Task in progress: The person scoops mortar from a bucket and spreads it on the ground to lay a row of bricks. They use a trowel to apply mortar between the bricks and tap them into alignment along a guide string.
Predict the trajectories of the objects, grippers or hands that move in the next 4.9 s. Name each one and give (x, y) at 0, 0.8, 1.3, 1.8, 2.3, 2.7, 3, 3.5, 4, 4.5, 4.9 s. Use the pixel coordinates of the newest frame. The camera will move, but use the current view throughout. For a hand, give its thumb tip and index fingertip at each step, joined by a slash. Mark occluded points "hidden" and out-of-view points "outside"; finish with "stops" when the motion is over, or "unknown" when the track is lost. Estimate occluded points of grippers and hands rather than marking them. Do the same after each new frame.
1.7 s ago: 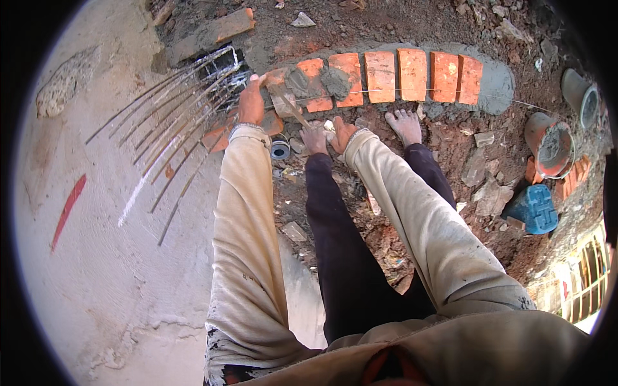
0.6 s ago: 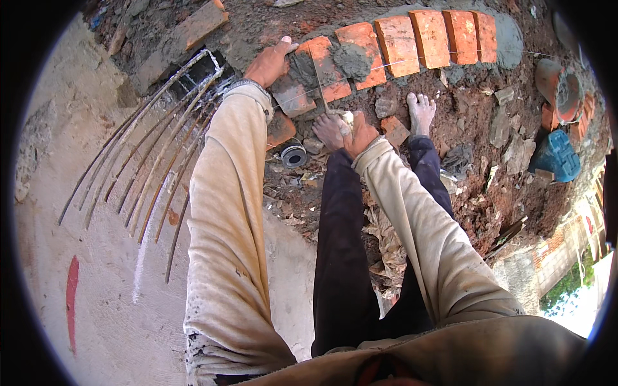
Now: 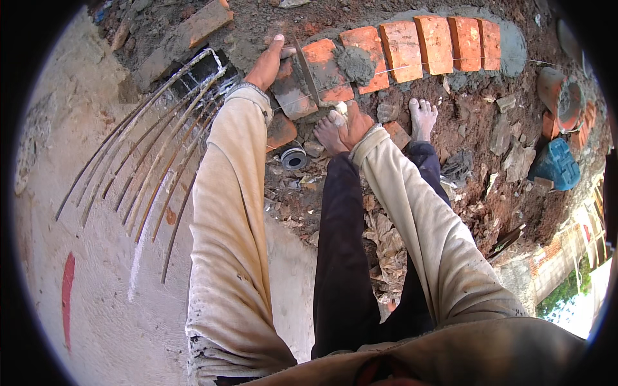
steel masonry trowel: (310, 79) (340, 70) (344, 78) (352, 63) (333, 24) (361, 34) (335, 57) (328, 46) (337, 77) (342, 87) (338, 32)
left hand: (278, 35)/(293, 49) (289, 33)/(299, 41) (288, 38)/(291, 48) (285, 41)/(284, 39) (285, 55)/(268, 45) (271, 51)/(275, 46) (284, 33)/(296, 42) (282, 34)/(292, 45) (290, 45)/(293, 43) (303, 44)/(297, 47) (296, 40)/(292, 47)
right hand: (335, 115)/(347, 104) (390, 90)/(378, 70) (387, 112)/(386, 92) (411, 98)/(402, 77) (401, 47)/(371, 26) (415, 73)/(405, 53) (383, 78)/(377, 60) (383, 71)/(378, 51) (369, 104)/(376, 94) (372, 116)/(386, 110) (369, 42)/(378, 37)

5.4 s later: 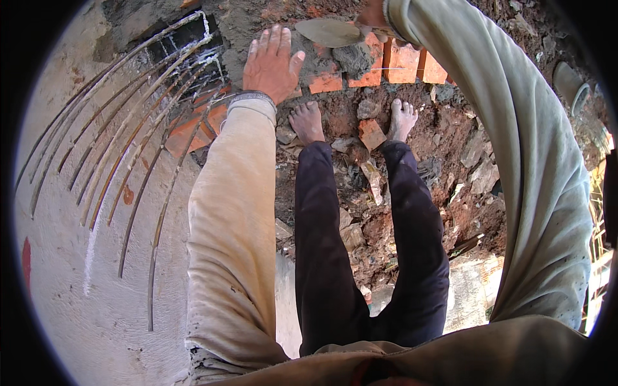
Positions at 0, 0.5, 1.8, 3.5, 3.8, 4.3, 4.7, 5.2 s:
steel masonry trowel: (333, 32) (344, 76) (322, 122) (341, 125) (340, 90) (342, 91) (333, 95) (329, 99)
left hand: (299, 55)/(286, 32) (284, 119)/(265, 103) (271, 106)/(269, 100) (281, 116)/(304, 100) (283, 103)/(296, 93) (293, 94)/(297, 93) (280, 106)/(297, 96) (266, 123)/(271, 117)
right hand: (369, 19)/(382, 21) (371, 109)/(378, 99) (350, 157)/(348, 151) (386, 130)/(383, 135) (383, 121)/(383, 104) (377, 116)/(382, 106) (370, 127)/(374, 111) (355, 124)/(365, 116)

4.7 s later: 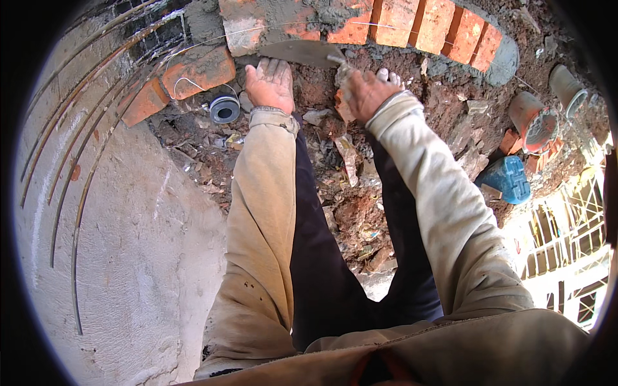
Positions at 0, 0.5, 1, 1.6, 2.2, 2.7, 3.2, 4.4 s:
steel masonry trowel: (309, 53) (304, 59) (381, 53) (288, 90) (312, 71) (342, 66) (408, 26) (369, 25)
left hand: (246, 64)/(268, 57) (228, 84)/(237, 80) (260, 64)/(271, 61) (221, 104)/(227, 99) (229, 96)/(240, 91) (258, 64)/(257, 61) outside outside
right hand: (350, 92)/(357, 75) (332, 89)/(345, 82) (406, 82)/(415, 79) (318, 106)/(324, 96) (348, 86)/(355, 79) (379, 92)/(385, 82) (398, 81)/(411, 75) (339, 74)/(350, 66)

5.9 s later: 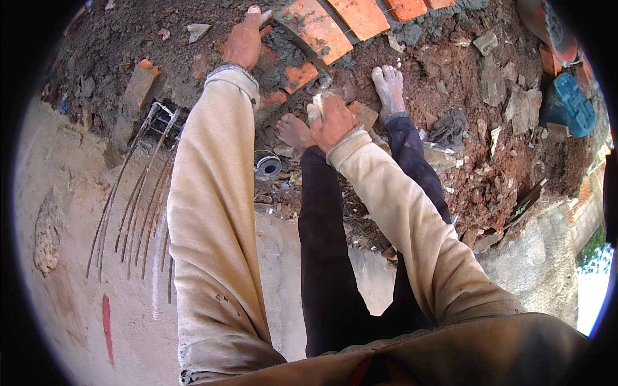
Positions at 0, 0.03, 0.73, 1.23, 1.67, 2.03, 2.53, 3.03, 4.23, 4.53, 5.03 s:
steel masonry trowel: (307, 50) (308, 48) (313, 47) (306, 49) (310, 44) (311, 43) (322, 29) (319, 40) (278, 77) (283, 67) (276, 81)
left hand: (253, 12)/(261, 13) (250, 10)/(262, 12) (247, 6)/(268, 8) (263, 12)/(265, 27) (264, 9)/(265, 15) (258, 8)/(259, 13) (267, 11)/(266, 19) (271, 79)/(257, 74) (217, 46)/(237, 52) (221, 42)/(234, 46) (224, 46)/(232, 51)
right hand: (312, 111)/(322, 102) (311, 110)/(321, 102) (314, 104)/(324, 97) (313, 110)/(324, 99) (315, 107)/(325, 96) (312, 103)/(323, 96) (328, 87)/(336, 81) (329, 90)/(340, 82) (294, 141)/(299, 117) (291, 140)/(300, 111) (288, 146)/(296, 120)

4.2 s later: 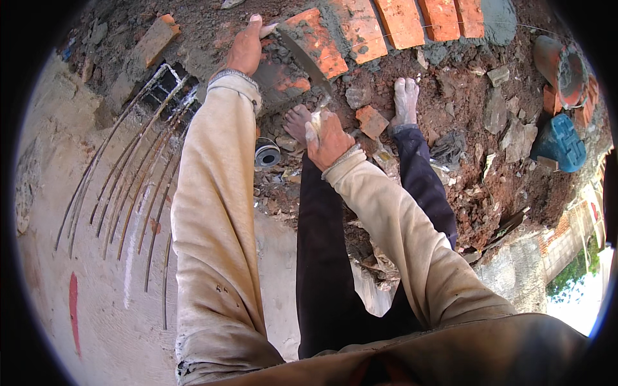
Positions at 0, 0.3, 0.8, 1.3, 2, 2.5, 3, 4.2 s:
steel masonry trowel: (307, 64) (315, 55) (304, 68) (303, 64) (308, 60) (303, 62) (303, 66) (322, 62)
left hand: (253, 17)/(267, 30) (259, 14)/(266, 24) (261, 18)/(261, 28) (263, 16)/(264, 22) (271, 10)/(270, 12) (273, 9)/(268, 11) (275, 10)/(268, 10) (224, 25)/(238, 15)
right hand: (308, 131)/(319, 108) (307, 130)/(321, 102) (302, 135)/(315, 111) (302, 129)/(316, 109) (304, 128)/(317, 110) (299, 131)/(313, 118) (302, 128)/(319, 111) (367, 101)/(373, 85)

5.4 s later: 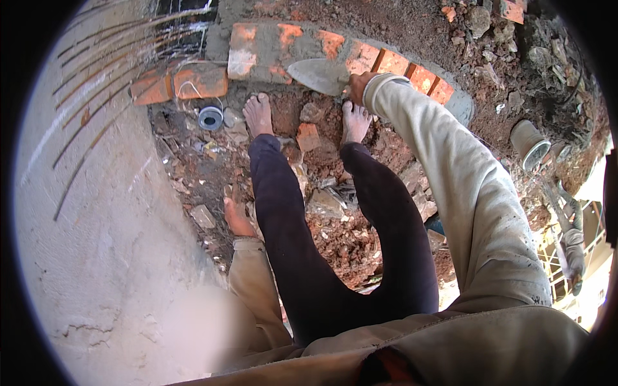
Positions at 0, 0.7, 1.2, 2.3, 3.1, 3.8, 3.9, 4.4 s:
steel masonry trowel: (323, 76) (335, 66) (304, 60) (323, 28) (348, 19) (381, 46) (409, 54) (361, 59)
left hand: (224, 198)/(227, 185) (265, 206)/(269, 193) (254, 205)/(259, 193) (275, 198)/(277, 187) (284, 195)/(284, 186) (298, 207)/(295, 198) (309, 213)/(306, 205) (339, 219)/(335, 208)
right hand: (346, 86)/(359, 80) (364, 78)/(378, 72) (318, 96)/(330, 96) (359, 68)/(352, 46) (380, 61)/(380, 51) (425, 88)/(407, 64) (448, 88)/(433, 68) (383, 85)/(386, 89)

